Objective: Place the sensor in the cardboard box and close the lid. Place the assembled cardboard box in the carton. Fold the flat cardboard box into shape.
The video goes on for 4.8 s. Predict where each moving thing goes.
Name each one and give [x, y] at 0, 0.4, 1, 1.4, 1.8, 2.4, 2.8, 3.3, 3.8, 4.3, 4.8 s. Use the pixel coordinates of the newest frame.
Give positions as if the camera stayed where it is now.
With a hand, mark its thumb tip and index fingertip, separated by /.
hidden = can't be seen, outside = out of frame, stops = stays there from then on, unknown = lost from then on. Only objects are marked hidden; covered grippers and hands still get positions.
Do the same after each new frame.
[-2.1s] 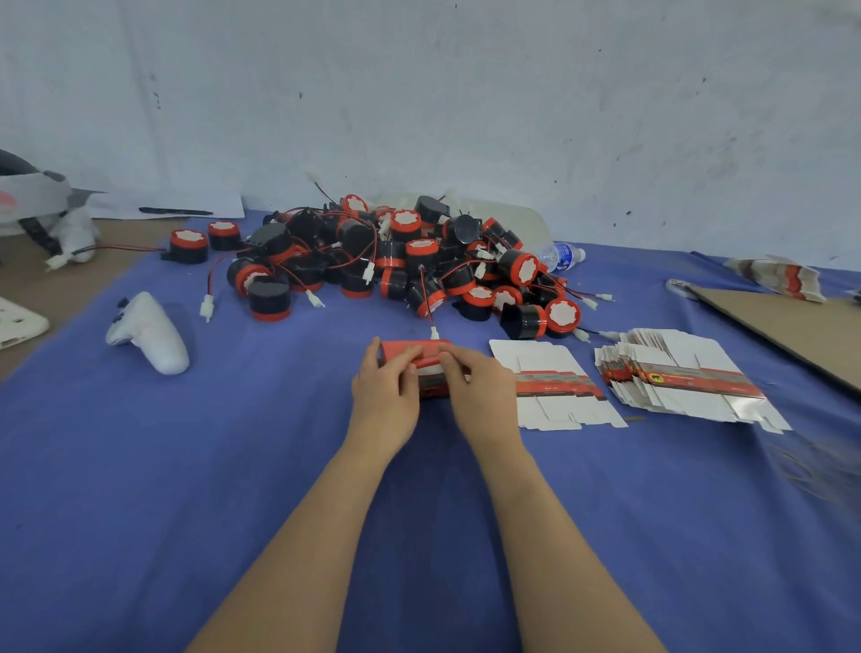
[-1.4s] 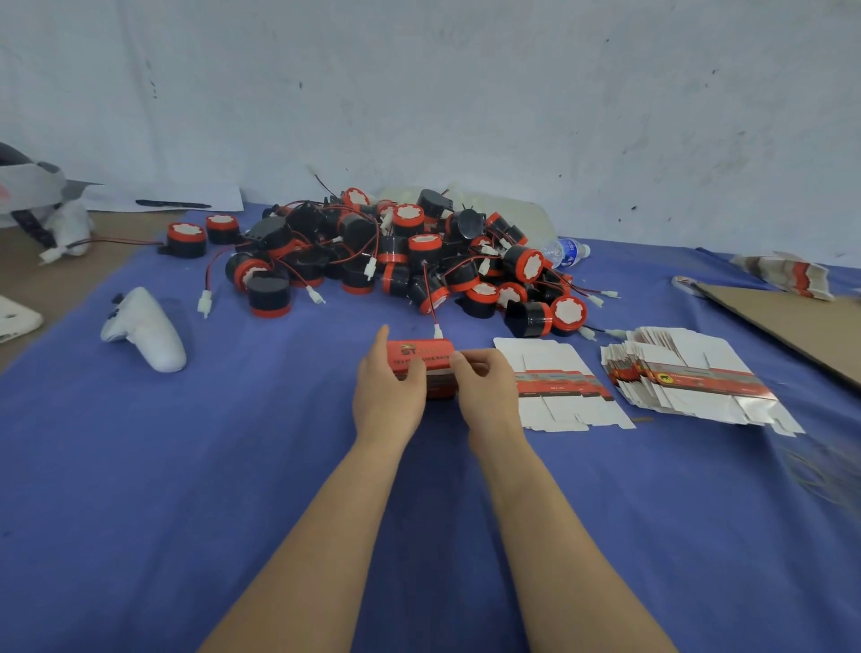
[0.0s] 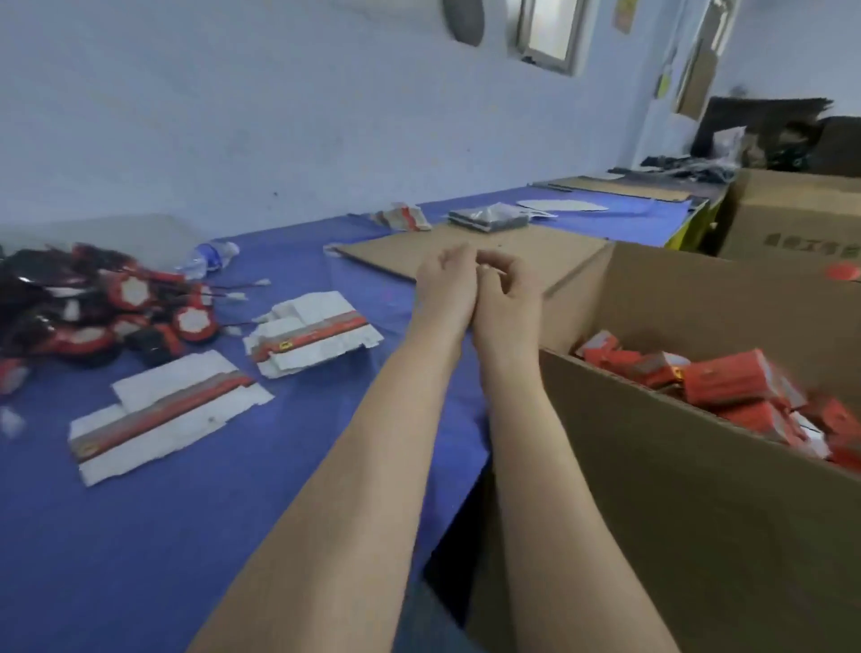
red and white folding cardboard box: [168, 415] [168, 415] [167, 411] [167, 388] [148, 387] [129, 382] [25, 358] outside outside outside outside
left hand: [460, 252]/[473, 260] [120, 360]/[126, 360] [97, 372]/[122, 387] [77, 366]/[82, 360] [94, 387]/[113, 389] [65, 385]/[59, 396] outside outside outside outside outside
right hand: [480, 273]/[469, 256] [194, 341]/[192, 327] [184, 391]/[228, 360] [214, 334]/[222, 352] [179, 338]/[216, 333] [196, 335]/[215, 354] [209, 343]/[230, 324] [11, 364]/outside [19, 448]/[4, 427] [38, 413]/[43, 416] [40, 443]/[25, 474]

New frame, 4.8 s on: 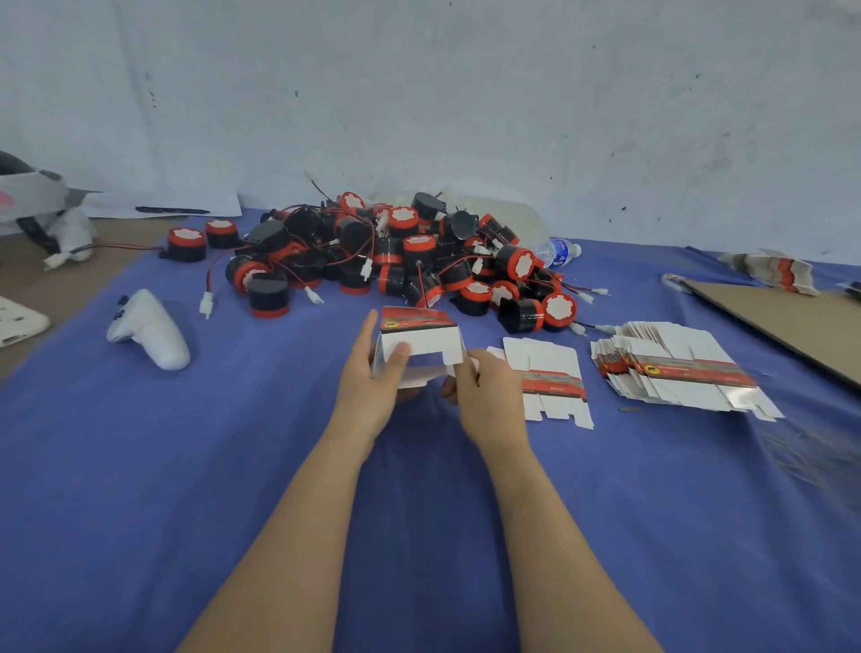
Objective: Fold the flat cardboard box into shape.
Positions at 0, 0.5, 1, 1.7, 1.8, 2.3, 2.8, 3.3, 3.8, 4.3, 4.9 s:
red and white folding cardboard box: [420, 345] [420, 348] [419, 359] [427, 352] [427, 354] [448, 359] [451, 359] [418, 346] [410, 333] [410, 355] [404, 353]
left hand: [401, 339]/[370, 305] [396, 345]/[384, 323] [387, 356]/[395, 329] [405, 351]/[401, 317] [401, 351]/[395, 316] [434, 356]/[436, 309] [423, 360]/[451, 347] [402, 338]/[381, 311] [381, 346]/[390, 333] [392, 334]/[393, 341] [417, 355]/[387, 345]
right hand: [463, 362]/[450, 380] [440, 343]/[436, 348] [444, 352]/[456, 363] [442, 342]/[437, 330] [440, 350]/[434, 342] [461, 364]/[453, 354] [461, 361]/[453, 356] [427, 343]/[445, 315] [436, 332]/[495, 311] [391, 394]/[386, 377] [434, 361]/[420, 363]

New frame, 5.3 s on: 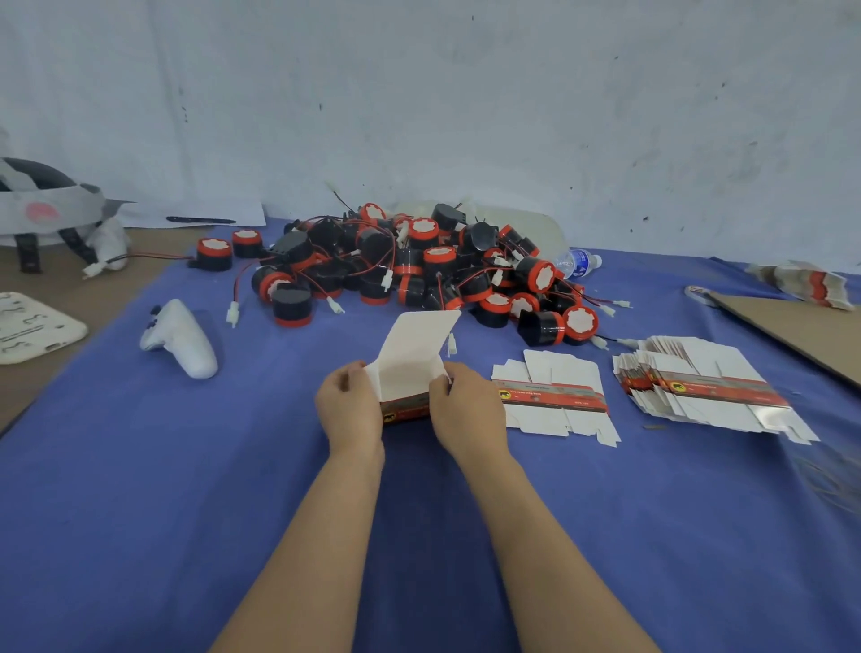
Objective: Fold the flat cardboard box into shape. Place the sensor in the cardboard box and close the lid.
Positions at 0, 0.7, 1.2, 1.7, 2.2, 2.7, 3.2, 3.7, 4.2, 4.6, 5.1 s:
red and white folding cardboard box: [408, 381] [352, 329] [354, 326] [350, 340] [414, 379] [415, 369] [437, 380] [436, 381] [436, 379] stops
red and black round sensor with wire: [439, 260] [439, 260] [431, 275] [415, 387] [435, 329] [409, 368] [421, 375] [421, 376] [419, 376] [422, 378] [426, 376]
left hand: [359, 367]/[366, 362] [324, 333]/[300, 343] [325, 329]/[303, 341] [317, 344]/[298, 348] [380, 351]/[370, 339] [414, 362]/[393, 352] [425, 367]/[392, 340] [427, 368]/[394, 338] [426, 369]/[391, 337] [429, 371]/[395, 338] [434, 369]/[395, 334]
right hand: [444, 371]/[434, 379] [455, 336]/[455, 310] [420, 359]/[425, 350] [423, 389]/[447, 352] [417, 350]/[441, 303] [438, 359]/[432, 363] [526, 324]/[517, 347] [552, 320]/[552, 336] [503, 338]/[503, 338] [468, 368]/[468, 382] [466, 350]/[469, 349]

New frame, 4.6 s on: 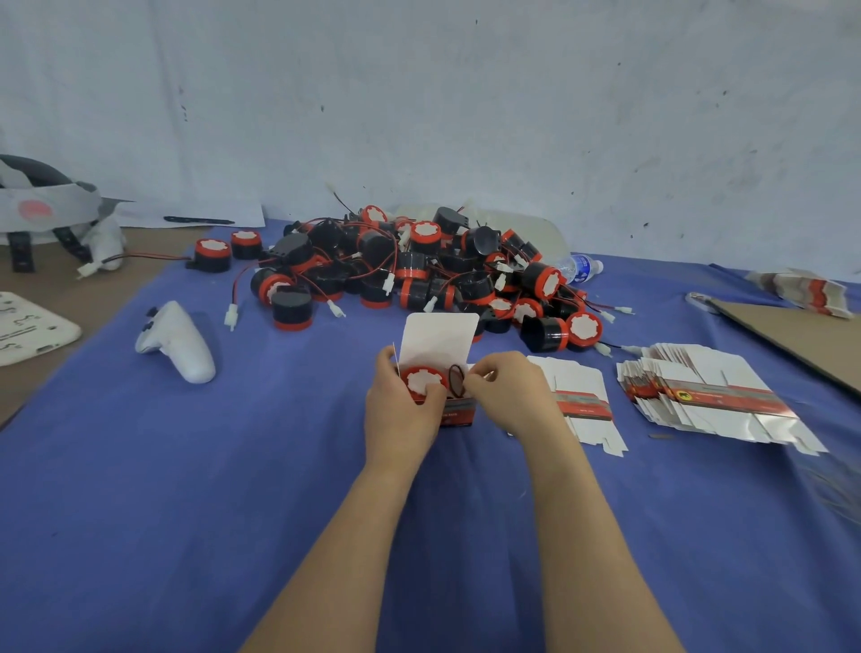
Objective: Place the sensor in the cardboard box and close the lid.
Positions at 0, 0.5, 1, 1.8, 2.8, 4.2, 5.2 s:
red and white folding cardboard box: [440, 385] [439, 380] [443, 378] [447, 386] [446, 388] [463, 394] [447, 384]
red and black round sensor with wire: [425, 384] [429, 382] [434, 381] [447, 382] hidden hidden hidden
left hand: [433, 378]/[398, 343] [438, 375]/[398, 339] [443, 375]/[413, 363] [413, 367]/[414, 346] [416, 372]/[417, 346] [446, 386]/[461, 360] [450, 372]/[392, 338]
right hand: [473, 374]/[472, 388] [470, 356]/[472, 354] [465, 364]/[488, 347] [477, 354]/[471, 333] [459, 367]/[451, 357] [477, 369]/[463, 365] [479, 375]/[470, 354]

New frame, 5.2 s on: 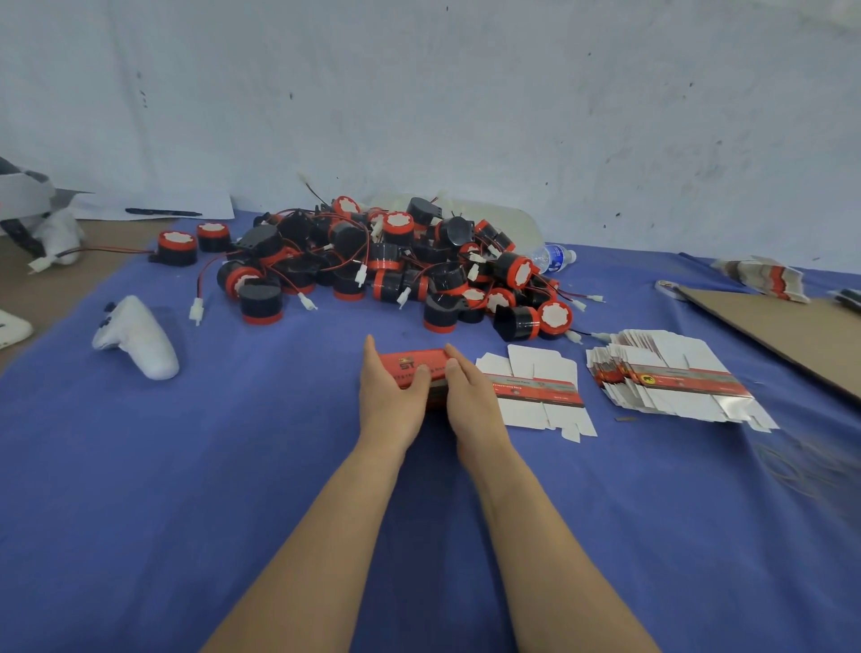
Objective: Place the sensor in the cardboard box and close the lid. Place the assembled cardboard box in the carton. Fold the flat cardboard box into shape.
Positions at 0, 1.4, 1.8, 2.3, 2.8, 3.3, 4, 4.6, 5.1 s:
red and white folding cardboard box: [534, 390] hidden [577, 398] [567, 345] [475, 315] [443, 351] [448, 355] [453, 360] [446, 359]
left hand: [421, 362]/[362, 329] outside [557, 366]/[537, 364] [488, 342]/[485, 353] [441, 349]/[457, 375] [410, 348]/[423, 348] [430, 342]/[394, 305] [419, 358]/[427, 319] [410, 354]/[417, 319]
right hand: [449, 364]/[442, 344] outside [609, 405]/[589, 403] [594, 364]/[587, 374] [461, 312]/[509, 273] [423, 358]/[448, 303] [488, 349]/[465, 347] [478, 339]/[452, 358] [465, 353]/[463, 345]

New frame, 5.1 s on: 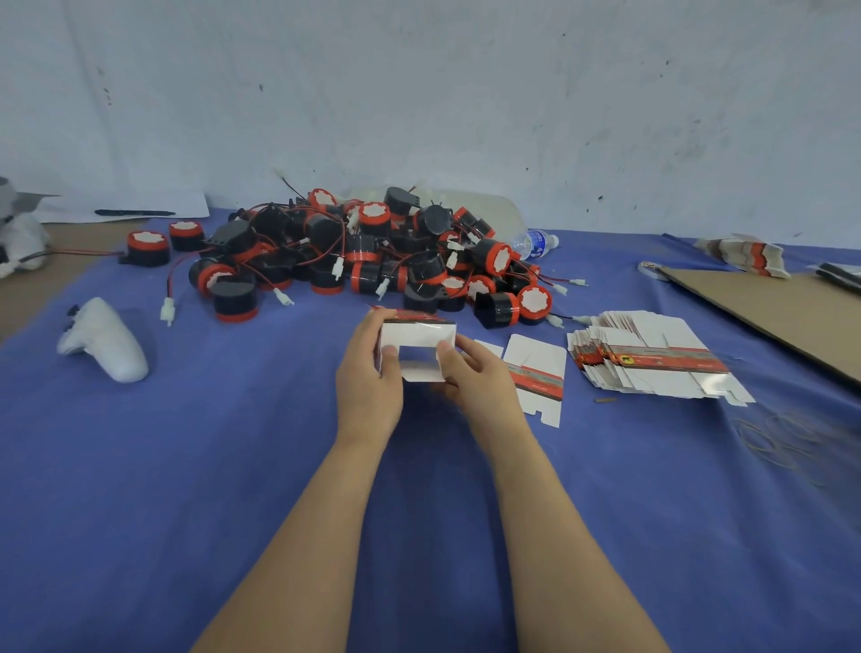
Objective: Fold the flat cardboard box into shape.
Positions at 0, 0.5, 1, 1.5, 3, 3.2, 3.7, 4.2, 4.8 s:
red and white folding cardboard box: [418, 347] [415, 343] [413, 346] [441, 357] [442, 350] [429, 332] [406, 342] [430, 359] [407, 331]
left hand: [384, 344]/[390, 309] [387, 347]/[392, 306] [398, 349]/[394, 305] [423, 349]/[420, 305] [430, 353]/[418, 336] [408, 325]/[402, 323] [373, 326]/[347, 321] [416, 333]/[422, 344] [402, 325]/[385, 334]
right hand: [439, 340]/[436, 332] [435, 343]/[436, 324] [428, 349]/[439, 325] [443, 350]/[443, 353] [450, 353]/[468, 314] [421, 346]/[466, 298] [410, 367]/[432, 287] [456, 338]/[439, 324] [412, 350]/[407, 360]

